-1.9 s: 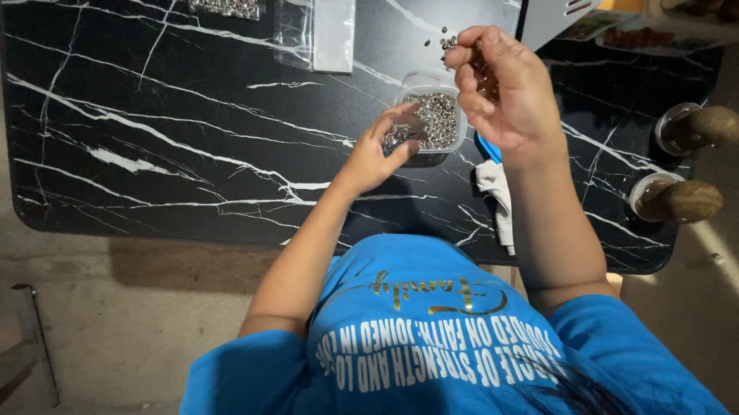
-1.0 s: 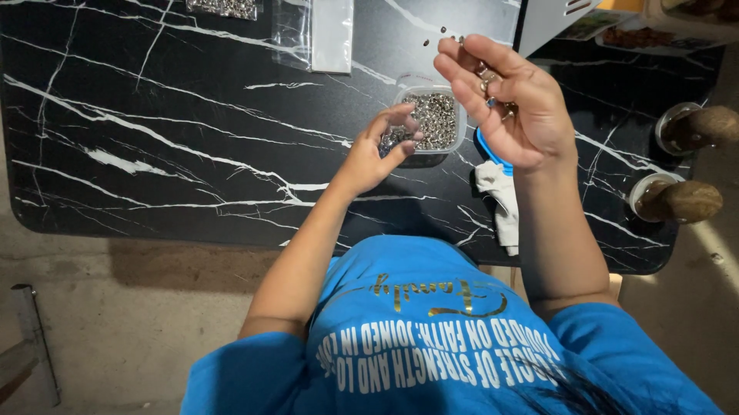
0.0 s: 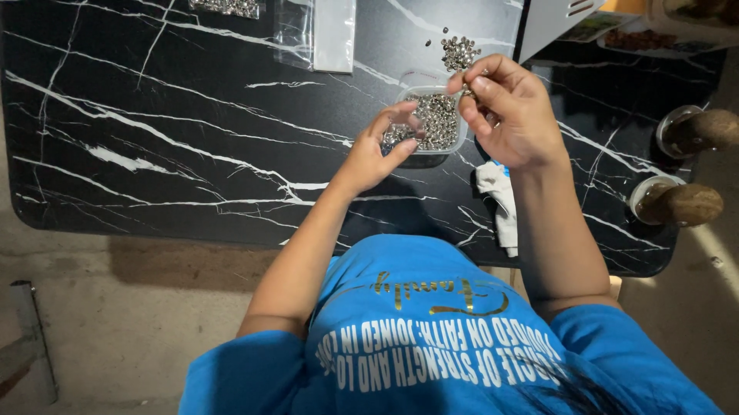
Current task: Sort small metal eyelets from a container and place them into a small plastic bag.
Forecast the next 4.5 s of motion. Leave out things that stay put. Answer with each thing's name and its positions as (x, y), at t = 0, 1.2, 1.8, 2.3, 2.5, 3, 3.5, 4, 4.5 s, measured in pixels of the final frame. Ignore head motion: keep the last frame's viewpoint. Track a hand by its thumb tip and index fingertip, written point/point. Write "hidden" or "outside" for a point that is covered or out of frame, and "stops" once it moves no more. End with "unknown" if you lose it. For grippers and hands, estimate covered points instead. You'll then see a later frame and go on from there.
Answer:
small clear plastic bag with eyelets: (401, 123) (402, 123) (393, 122) (395, 120) (394, 115) (388, 109) (394, 108) (406, 113) (412, 118)
handful of metal eyelets: (477, 99) (466, 77) (476, 78) (482, 88) (478, 93) (458, 94) (472, 96) (475, 99) (478, 71)
left hand: (413, 145)/(413, 105) (415, 148)/(417, 105) (406, 145)/(404, 120) (407, 144)/(407, 107) (405, 142)/(404, 105) (399, 136)/(400, 96) (405, 137)/(409, 99) (413, 142)/(419, 101) (421, 149)/(433, 105)
right hand: (481, 77)/(474, 76) (429, 81)/(430, 75) (491, 82)/(461, 33) (490, 70)/(471, 59) (492, 68)/(475, 75) (467, 86)/(450, 70) (483, 87)/(472, 90) (488, 84)/(486, 86) (470, 66)/(472, 66)

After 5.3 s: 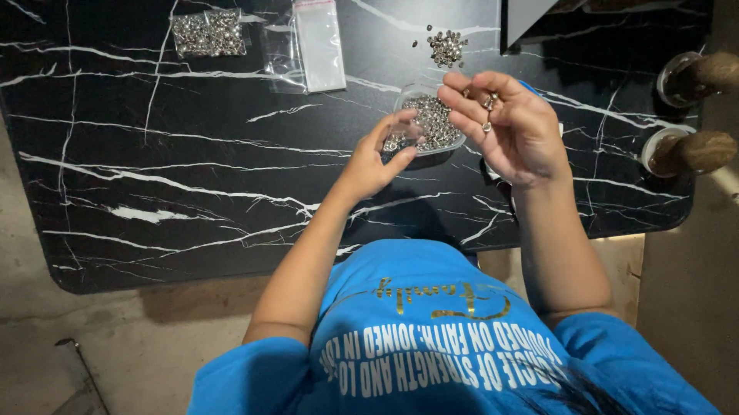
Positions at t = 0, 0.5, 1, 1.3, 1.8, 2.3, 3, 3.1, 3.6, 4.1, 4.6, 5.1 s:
handful of metal eyelets: (487, 111) (479, 113) (484, 93) hidden hidden hidden (490, 97) (490, 97) (485, 89) (477, 86) (466, 85) (469, 84)
right hand: (494, 112)/(477, 81) (488, 110)/(465, 98) (473, 96)/(466, 71) (469, 99)/(459, 92) (477, 92)/(475, 93) (435, 98)/(431, 88) (507, 78)/(492, 76) (510, 74)/(490, 68) (496, 111)/(485, 58) (489, 80)/(480, 66) (475, 88)/(465, 74) (448, 100)/(441, 87)

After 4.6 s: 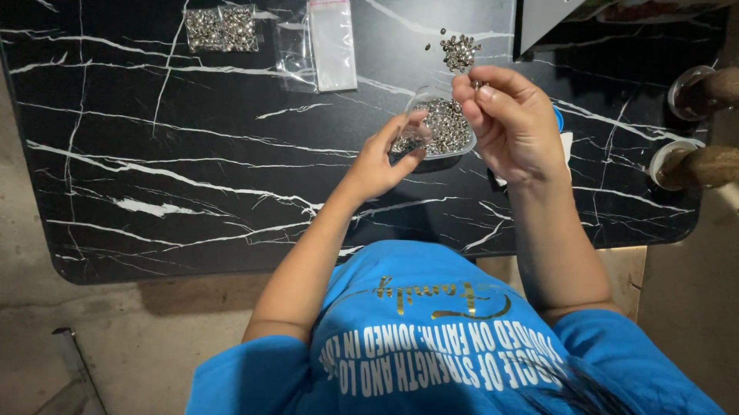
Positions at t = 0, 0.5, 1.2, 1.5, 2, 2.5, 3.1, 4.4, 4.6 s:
small clear plastic bag with eyelets: (412, 129) (413, 128) (410, 128) (410, 128) (408, 127) (407, 128) (416, 129) (410, 131) (391, 126)
left hand: (421, 155)/(424, 112) (422, 157)/(424, 113) (421, 155)/(423, 112) (422, 155)/(424, 111) (421, 154)/(421, 112) (420, 154)/(418, 112) (427, 157)/(425, 116) (421, 158)/(422, 118) (405, 154)/(401, 114)
right hand: (486, 89)/(477, 75) (459, 100)/(453, 88) (508, 100)/(475, 52) (500, 97)/(477, 76) (503, 89)/(495, 82) (489, 107)/(485, 80) (489, 76)/(488, 56) (524, 36)/(530, 10) (485, 43)/(476, 34)

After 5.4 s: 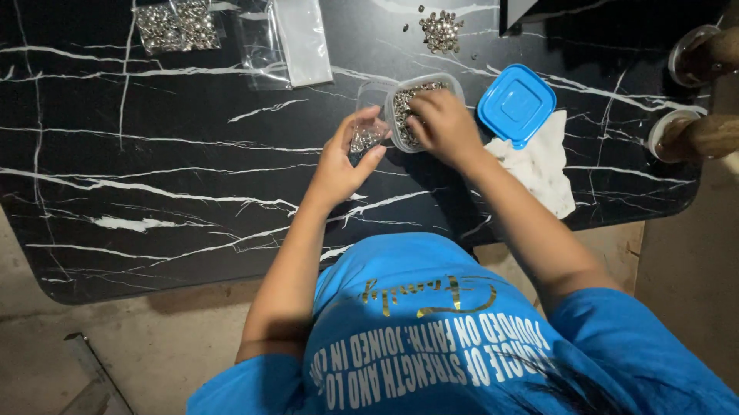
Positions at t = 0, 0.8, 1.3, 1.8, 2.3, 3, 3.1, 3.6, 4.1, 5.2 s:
right hand: (413, 118)/(415, 103) (457, 63)/(443, 76) (444, 82)/(433, 75) (441, 82)/(433, 84) (422, 86)/(410, 88) (444, 65)/(406, 54) (445, 76)/(412, 57) (452, 59)/(429, 67) (424, 92)/(410, 80) (452, 54)/(418, 62)

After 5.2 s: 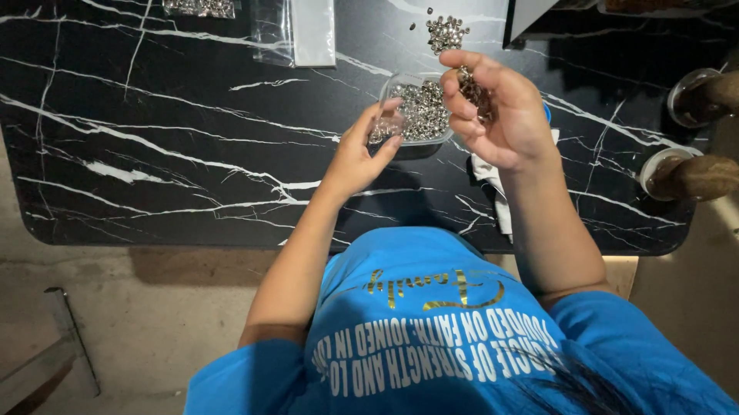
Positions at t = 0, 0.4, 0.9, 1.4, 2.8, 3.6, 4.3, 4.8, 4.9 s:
left hand: (399, 142)/(395, 102) (398, 143)/(394, 104) (398, 148)/(397, 103) (402, 143)/(399, 102) (400, 142)/(396, 102) (398, 139)/(395, 97) (411, 132)/(407, 90) (404, 135)/(401, 93) (404, 135)/(400, 93)
right hand: (485, 56)/(450, 60) (465, 78)/(450, 73) (429, 99)/(414, 81) (419, 102)/(408, 79) (468, 70)/(435, 51) (456, 72)/(447, 61) (444, 68)/(427, 60) (469, 62)/(452, 61) (474, 59)/(449, 60)

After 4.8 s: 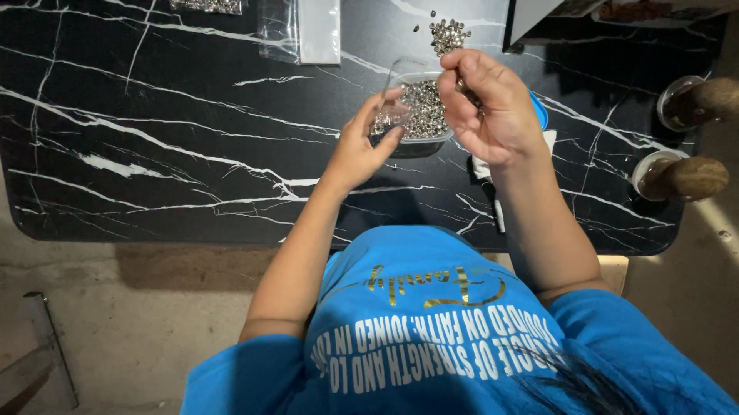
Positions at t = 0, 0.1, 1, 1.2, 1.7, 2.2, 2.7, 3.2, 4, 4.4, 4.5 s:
single metal eyelet: (394, 167) (394, 167) (394, 167) (394, 167) (390, 162) (394, 133) (403, 80) hidden hidden hidden hidden
left hand: (402, 134)/(400, 92) (402, 134)/(399, 92) (409, 137)/(407, 93) (406, 136)/(404, 92) (393, 133)/(385, 94) (391, 135)/(384, 96) (408, 135)/(404, 92) stops
right hand: (468, 62)/(451, 61) (474, 59)/(449, 59) (431, 76)/(419, 66) (454, 63)/(436, 63) (395, 164)/(399, 154) (392, 166)/(395, 161) (416, 96)/(413, 82) (474, 68)/(463, 49) (453, 76)/(443, 75) (435, 85)/(420, 76) (460, 63)/(432, 58)

